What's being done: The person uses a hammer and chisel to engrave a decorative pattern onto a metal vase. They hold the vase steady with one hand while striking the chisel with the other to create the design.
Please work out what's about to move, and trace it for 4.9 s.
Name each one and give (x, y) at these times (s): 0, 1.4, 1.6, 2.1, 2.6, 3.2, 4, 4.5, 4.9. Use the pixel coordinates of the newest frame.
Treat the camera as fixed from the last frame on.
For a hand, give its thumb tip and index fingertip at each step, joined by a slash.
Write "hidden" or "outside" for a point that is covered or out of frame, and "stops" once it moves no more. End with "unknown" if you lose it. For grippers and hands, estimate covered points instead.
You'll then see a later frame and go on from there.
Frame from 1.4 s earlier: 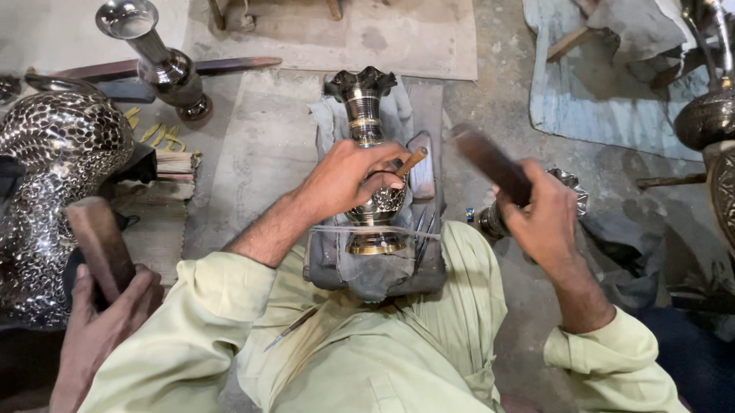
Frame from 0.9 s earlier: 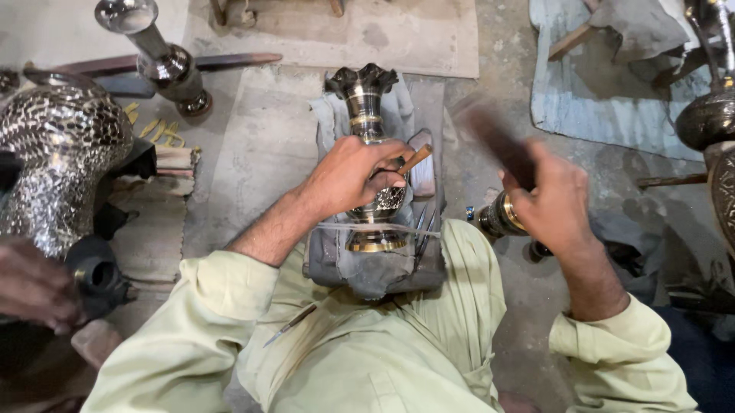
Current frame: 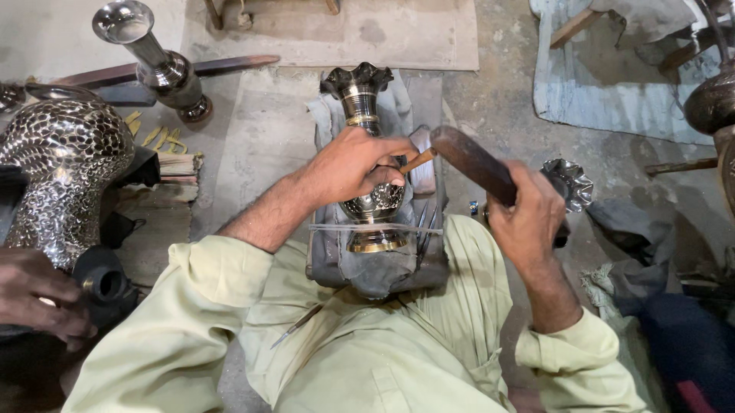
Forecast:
small chisel with orange-brown handle: (415, 163) (416, 168) (416, 168) (422, 168) (420, 166) (425, 172) stops
dark wooden mallet stick: (496, 180) (501, 183) (503, 186) (512, 180) (494, 199) (466, 241) (498, 207) (487, 213) (491, 210)
left hand: (404, 182)/(412, 156) (402, 188)/(412, 163) (402, 186)/(413, 159) (404, 185)/(421, 160) (402, 183)/(418, 161) (407, 190)/(420, 168) stops
right hand: (490, 186)/(504, 164) (492, 189)/(510, 171) (496, 196)/(507, 174) (497, 198)/(506, 175) (485, 213)/(498, 189) (455, 253)/(450, 234) (474, 218)/(495, 198) (475, 221)/(493, 205) (478, 222)/(497, 205)

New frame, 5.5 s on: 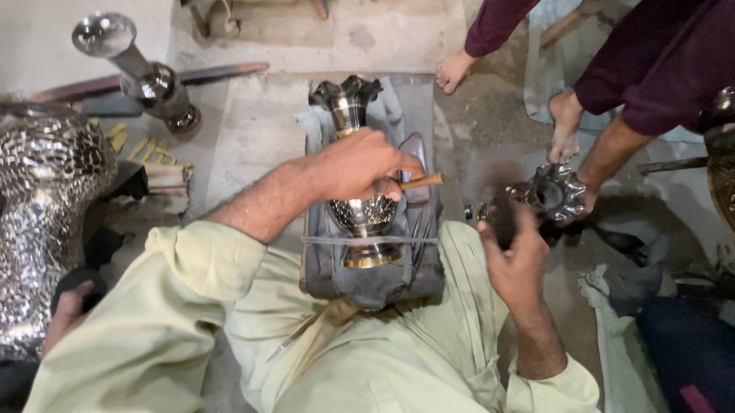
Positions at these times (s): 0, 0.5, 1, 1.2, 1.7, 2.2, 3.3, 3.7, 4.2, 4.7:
small chisel with orange-brown handle: (418, 182) (417, 181) (418, 174) (417, 173) (418, 176) (419, 166) (417, 169) (416, 173) (421, 168) (417, 166)
dark wooden mallet stick: (503, 218) (490, 216) (502, 207) (493, 205) (493, 204) (473, 221) (489, 197) (508, 191) (488, 197) (480, 206)
left hand: (397, 200)/(419, 177) (396, 203)/(415, 181) (400, 193)/(415, 169) (397, 194)/(414, 173) (398, 197)/(417, 176) (404, 185)/(418, 161) (398, 189)/(413, 166) (397, 187)/(416, 165) (397, 191)/(415, 170) (403, 184)/(417, 160)
right hand: (478, 225)/(495, 207) (477, 228)/(499, 209) (473, 217)/(491, 200) (475, 222)/(492, 202) (481, 221)/(498, 197) (455, 241)/(458, 220) (471, 206)/(486, 191) (470, 206)/(487, 189) (479, 211)/(499, 196) (470, 227)/(485, 209)

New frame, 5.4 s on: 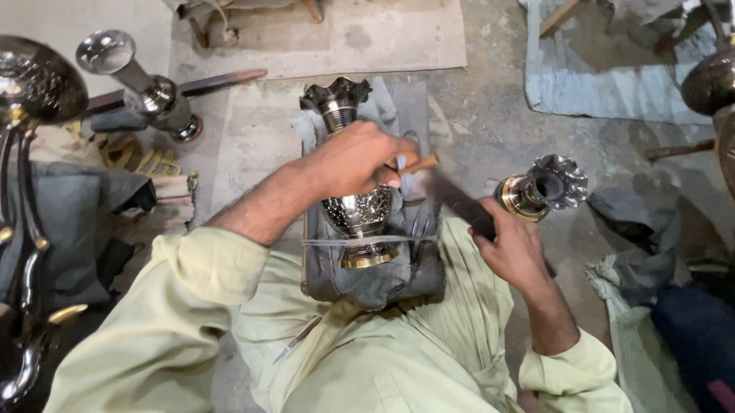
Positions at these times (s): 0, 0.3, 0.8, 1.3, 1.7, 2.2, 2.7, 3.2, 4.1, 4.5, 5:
small chisel with orange-brown handle: (415, 168) (412, 156) (417, 157) (414, 164) (415, 167) (419, 172) (417, 161) (402, 152) (402, 160) (405, 163) (407, 165)
dark wooden mallet stick: (478, 217) (469, 213) (486, 185) (512, 177) (513, 184) (488, 202) (487, 185) (478, 196) (509, 153) (517, 153) (497, 177)
left hand: (397, 187)/(411, 164) (401, 179)/(414, 144) (403, 183)/(409, 156) (400, 183)/(412, 157) (401, 184)/(412, 162) (399, 189)/(412, 169) (400, 186)/(410, 162) (393, 180)/(399, 151) (393, 183)/(399, 155) (395, 179)/(403, 154) (393, 185)/(404, 160)
right hand: (472, 232)/(480, 209) (451, 232)/(457, 217) (474, 197)/(490, 184) (474, 194)/(493, 183) (478, 197)/(495, 189) (477, 209)/(491, 196) (479, 203)/(494, 190) (462, 220)/(471, 204) (476, 170)/(493, 161) (481, 168)/(498, 163) (487, 185)/(499, 170)

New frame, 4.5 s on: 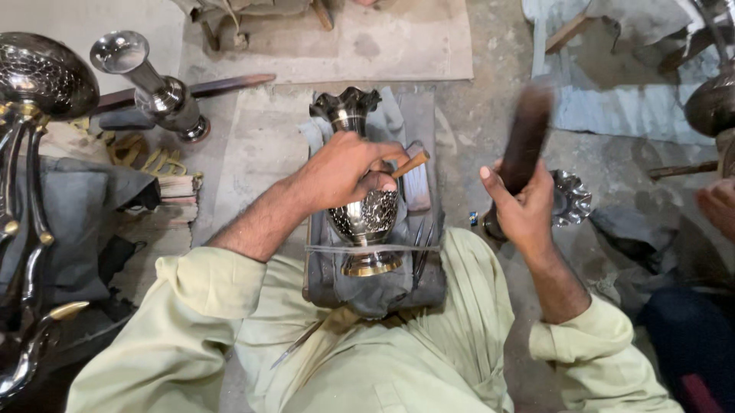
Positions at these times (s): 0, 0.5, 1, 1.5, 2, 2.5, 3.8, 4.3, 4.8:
small chisel with orange-brown handle: (408, 165) (410, 167) (408, 160) (326, 157) (351, 237) (323, 197) (353, 177) (355, 184) (365, 173)
dark wooden mallet stick: (519, 158) (498, 181) (502, 171) (455, 218) (403, 261) (417, 254) (465, 123) (448, 111) (462, 117)
left hand: (398, 182)/(406, 157) (395, 187)/(407, 163) (395, 186)/(403, 160) (343, 167)/(335, 155) (360, 214)/(349, 211) (341, 208)/(329, 192) (369, 188)/(356, 162) (370, 192)/(358, 163) (371, 193)/(362, 164)
right hand: (483, 172)/(500, 167) (488, 189)/(500, 174) (494, 178)/(510, 162) (431, 242)/(439, 227) (407, 267)/(407, 247) (405, 270)/(415, 256) (462, 130)/(452, 110) (455, 131)/(451, 109) (462, 126)/(454, 107)

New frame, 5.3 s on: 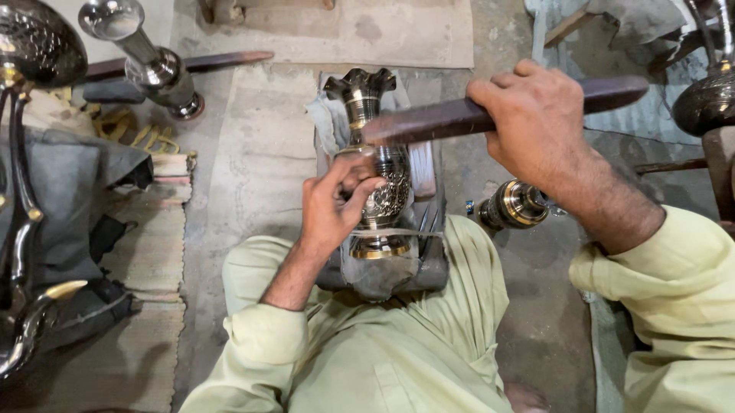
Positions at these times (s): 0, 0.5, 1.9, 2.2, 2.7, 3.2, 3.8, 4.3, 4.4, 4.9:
small chisel with orange-brown handle: (367, 163) (377, 169) (384, 170) (383, 167) (339, 143) (430, 174) (430, 170) (427, 172) (430, 169) (427, 177)
dark wooden mallet stick: (500, 110) (477, 116) (494, 107) (508, 123) (492, 143) (474, 231) (500, 193) (511, 186) (500, 186) (532, 181)
left hand: (376, 180)/(366, 154) (372, 187)/(376, 159) (379, 189)/(379, 159) (373, 188)/(376, 154) (356, 161)/(347, 140) (419, 195)/(433, 167) (414, 190)/(426, 164) stops
right hand: (493, 124)/(481, 103) (475, 132)/(479, 116) (488, 133)/(492, 113) (499, 135)/(495, 111) (494, 162)/(499, 143) (457, 245)/(456, 228) (496, 206)/(511, 178) stops

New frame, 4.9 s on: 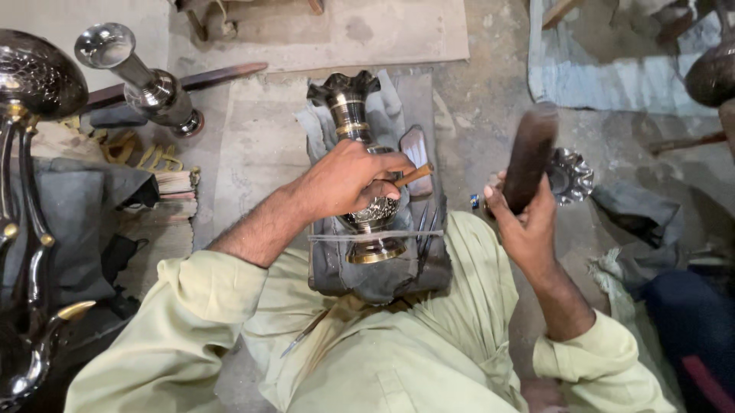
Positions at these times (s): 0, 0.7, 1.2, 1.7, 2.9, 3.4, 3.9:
small chisel with orange-brown handle: (411, 177) (402, 184) (403, 182) (407, 181) (409, 195) (407, 184) (327, 190)
dark wooden mallet stick: (525, 170) (469, 222) (493, 203) (498, 195) (507, 210) (501, 202) (443, 223)
left hand: (395, 192)/(409, 167) (389, 197)/(399, 172) (393, 201)/(402, 174) (392, 199)/(407, 174) (391, 205)/(407, 182) (392, 202)/(404, 179) (348, 199)/(339, 187)
right hand: (484, 195)/(500, 172) (453, 242)/(459, 216) (486, 214)/(495, 187) (489, 208)/(507, 181) (497, 217)/(517, 192) (504, 220)/(510, 186) (413, 264)/(429, 237)

